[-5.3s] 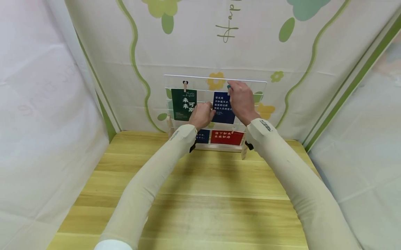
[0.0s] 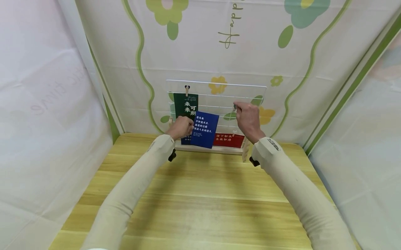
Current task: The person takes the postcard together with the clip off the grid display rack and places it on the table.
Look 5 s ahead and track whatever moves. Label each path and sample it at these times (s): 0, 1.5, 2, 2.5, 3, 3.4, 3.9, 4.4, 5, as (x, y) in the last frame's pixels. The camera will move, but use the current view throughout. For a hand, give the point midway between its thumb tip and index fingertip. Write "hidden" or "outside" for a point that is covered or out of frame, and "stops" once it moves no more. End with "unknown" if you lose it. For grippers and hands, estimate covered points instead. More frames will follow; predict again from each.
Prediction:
blue portrait postcard with white text: (204, 130) (186, 142) (180, 148) (174, 153) (171, 156) (170, 157) (168, 161) (166, 163) (163, 165)
wooden clip with teal heart: (235, 108) (239, 126) (240, 131) (241, 137) (241, 140) (243, 144) (245, 148) (247, 151) (248, 155)
left hand: (193, 129) (174, 142) (168, 148) (162, 153) (159, 156) (157, 158) (156, 161) (153, 163) (151, 165)
right hand: (236, 104) (240, 121) (241, 127) (242, 133) (244, 137) (244, 139) (246, 145) (248, 148) (249, 153)

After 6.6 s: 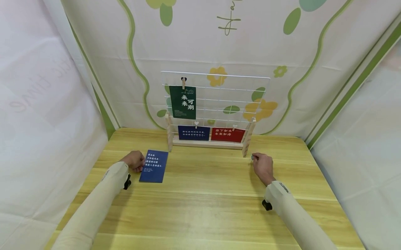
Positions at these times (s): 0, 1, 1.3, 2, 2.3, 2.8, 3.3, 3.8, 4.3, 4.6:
left hand: (141, 167) (139, 168) (139, 167) (138, 166) (139, 160) (148, 148) (154, 140) (159, 131) (163, 122) (165, 118)
right hand: (255, 156) (256, 160) (257, 160) (260, 162) (260, 159) (250, 145) (233, 130) (220, 117) (208, 104) (202, 98)

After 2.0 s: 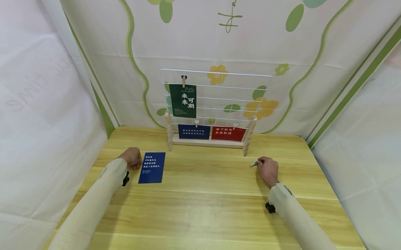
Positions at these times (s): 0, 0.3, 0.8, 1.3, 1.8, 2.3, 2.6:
left hand: (138, 165) (139, 159) (148, 148) (154, 139) (158, 130) (163, 121) (165, 117)
right hand: (260, 162) (261, 158) (251, 144) (233, 129) (220, 115) (209, 103) (202, 96)

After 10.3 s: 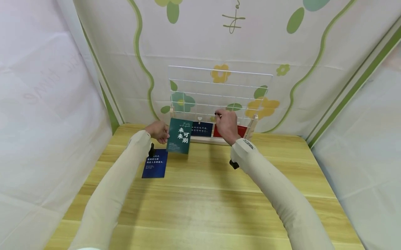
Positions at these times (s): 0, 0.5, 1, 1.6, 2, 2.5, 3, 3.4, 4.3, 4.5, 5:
green postcard with white characters: (179, 136) (178, 141) (179, 148) (180, 153) (180, 156) (179, 160) (178, 162) stops
wooden clip with black heart: (217, 115) (220, 123) (223, 130) (227, 136) (229, 140) (231, 145) (235, 150) (239, 153) (242, 157) stops
left hand: (166, 139) (165, 144) (166, 150) (168, 156) (168, 159) (167, 162) (167, 164) stops
right hand: (215, 113) (219, 122) (222, 128) (226, 135) (228, 139) (230, 145) (234, 150) (238, 152) (244, 156) stops

